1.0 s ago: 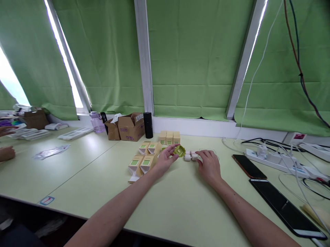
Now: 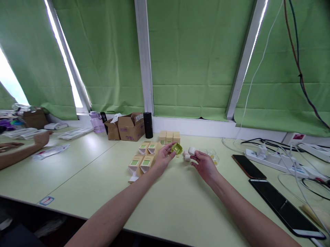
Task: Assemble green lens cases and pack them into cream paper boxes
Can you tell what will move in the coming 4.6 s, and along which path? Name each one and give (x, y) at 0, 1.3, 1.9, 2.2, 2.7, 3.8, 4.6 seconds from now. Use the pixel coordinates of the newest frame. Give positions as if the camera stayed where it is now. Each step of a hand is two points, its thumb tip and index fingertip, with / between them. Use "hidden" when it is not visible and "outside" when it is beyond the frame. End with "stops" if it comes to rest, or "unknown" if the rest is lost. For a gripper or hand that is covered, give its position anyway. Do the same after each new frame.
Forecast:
green case lid: (177, 149) (179, 153) (182, 155) stops
white cylindrical lens holder: (192, 151) (189, 156) (189, 156) (188, 157) (189, 157) (188, 158) (187, 160)
left hand: (177, 152)/(177, 143) (180, 153)/(181, 147) (183, 156)/(183, 149) (185, 158)/(185, 151) (187, 160)/(185, 152) (185, 161)/(186, 149) (187, 158)/(189, 152)
right hand: (194, 150)/(191, 153) (188, 156)/(188, 153) (189, 158)/(189, 154) (188, 158)/(188, 155) (187, 158)/(187, 154) (187, 158)/(189, 156) (189, 162)/(183, 154)

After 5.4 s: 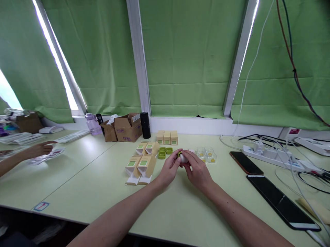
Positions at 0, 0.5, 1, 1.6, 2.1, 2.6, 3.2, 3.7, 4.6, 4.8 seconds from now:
green case lid: (179, 155) (179, 157) (179, 157) (181, 157) (183, 155) (183, 159) (179, 153) (174, 148) (171, 147) (172, 147)
white cylindrical lens holder: (183, 158) (182, 159) (182, 159) (182, 158) (188, 158) (187, 158) (185, 156) (178, 152) (175, 149) (176, 149)
clear case cup with yellow spot: (212, 158) (212, 158) (212, 158) (212, 158) (212, 158) (212, 158) (212, 158) (213, 158) (185, 158) (182, 160)
left hand: (183, 158)/(184, 150) (186, 160)/(186, 152) (187, 163)/(185, 149) (185, 166)/(183, 148) (178, 162)/(178, 146) (180, 162)/(186, 152) (183, 158)/(181, 153) (176, 150)/(178, 155) (171, 147)/(175, 152) (173, 148)/(176, 152)
right hand: (186, 162)/(180, 152) (187, 162)/(180, 154) (187, 163)/(180, 154) (186, 163)/(184, 152) (187, 155)/(189, 150) (188, 153)/(184, 159) (194, 151)/(191, 152) (220, 161)/(216, 160) (189, 158)/(185, 154) (186, 161)/(184, 154)

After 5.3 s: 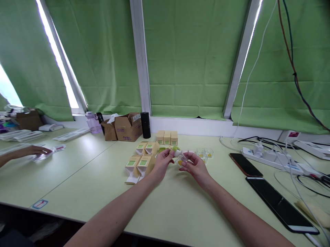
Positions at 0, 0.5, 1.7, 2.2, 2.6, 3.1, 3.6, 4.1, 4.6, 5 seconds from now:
green case lid: (174, 149) (178, 152) (179, 154) (180, 155) (183, 155) (183, 155) (183, 153) (188, 152) (185, 154) (182, 158)
white cylindrical lens holder: (177, 153) (179, 156) (181, 159) hidden hidden hidden hidden (189, 155) hidden hidden
clear case cup with yellow spot: (181, 161) (180, 160) (181, 161) (182, 159) (183, 158) (183, 158) (183, 158) (189, 156) (188, 157) (186, 158)
left hand: (176, 151)/(176, 155) (178, 153)/(178, 157) (180, 155)/(180, 157) (178, 154)/(177, 151) (186, 164)/(181, 151) (184, 161)/(181, 153) (184, 161)/(180, 151) (178, 155)/(178, 153) (185, 162)/(181, 150) (185, 165)/(182, 154)
right hand: (182, 162)/(184, 156) (182, 162)/(185, 156) (183, 162)/(185, 156) (186, 159)/(186, 152) (187, 157)/(188, 149) (187, 157)/(186, 151) (188, 155)/(187, 149) (194, 153)/(190, 152) (189, 157)/(192, 149) (184, 164)/(190, 149)

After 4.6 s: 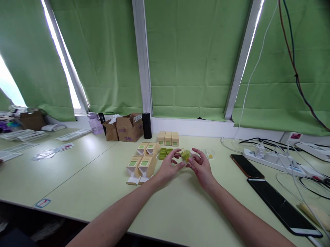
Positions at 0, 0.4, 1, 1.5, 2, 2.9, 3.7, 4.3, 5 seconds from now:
green case lid: (186, 155) (183, 159) (181, 160) (181, 163) (181, 164) stops
clear case cup with yellow spot: (189, 158) (187, 159) (182, 164) (181, 168) (181, 169) stops
cream paper box with green label: (147, 165) (147, 165) (147, 165) (147, 165) (147, 165) (148, 162) (170, 150) (187, 151) (181, 158)
left hand: (186, 163)/(182, 151) (186, 165)/(184, 154) (181, 167)/(183, 157) (181, 170)/(183, 160) (181, 172)/(183, 162) (154, 169)/(151, 163) (168, 156)/(170, 145) (183, 164)/(185, 151) (173, 159)/(175, 152)
right hand: (190, 158)/(193, 150) (185, 165)/(192, 150) (193, 160)/(193, 152) (191, 160)/(192, 153) (190, 160)/(192, 154) (191, 160)/(191, 154) (186, 158)/(186, 155) (188, 155)/(190, 152) (190, 167)/(187, 154)

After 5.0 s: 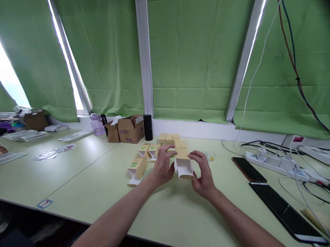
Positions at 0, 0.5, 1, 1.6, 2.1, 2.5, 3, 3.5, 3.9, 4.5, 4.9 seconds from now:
cream paper box with green label: (183, 161) (182, 160) (175, 149) (181, 154) (184, 154) (184, 155) (184, 155) (183, 155) (184, 155) stops
left hand: (175, 161)/(177, 154) (182, 169)/(177, 160) (174, 154)/(170, 145) (178, 154)/(173, 149) (181, 163)/(179, 151) (182, 165)/(181, 153) (182, 163)/(181, 152) (181, 162)/(181, 152) (182, 162)/(181, 153) (183, 163)/(182, 153) (187, 177)/(183, 149)
right hand: (192, 169)/(189, 156) (193, 163)/(197, 151) (193, 164)/(194, 153) (189, 168)/(185, 155) (191, 163)/(188, 153) (190, 164)/(188, 153) (189, 165)/(188, 153) (189, 165)/(187, 153) (189, 164)/(187, 154) (189, 163)/(188, 154) (191, 161)/(190, 152)

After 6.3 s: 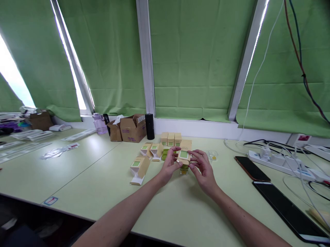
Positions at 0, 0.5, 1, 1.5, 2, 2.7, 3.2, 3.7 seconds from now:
cream paper box with green label: (185, 153) (185, 153) (185, 153) (185, 153) (185, 153) (185, 151) (185, 148) (177, 148)
left hand: (183, 163)/(180, 150) (184, 162)/(182, 150) (185, 161)/(183, 150) (185, 160)/(183, 150) (184, 159)/(183, 151) (186, 162)/(184, 150) (185, 162)/(184, 147) (181, 157)/(173, 144)
right hand: (191, 163)/(189, 153) (189, 163)/(189, 152) (190, 162)/(189, 152) (190, 162)/(189, 152) (190, 161)/(188, 153) (190, 162)/(188, 151) (188, 164)/(188, 150) (185, 172)/(182, 155)

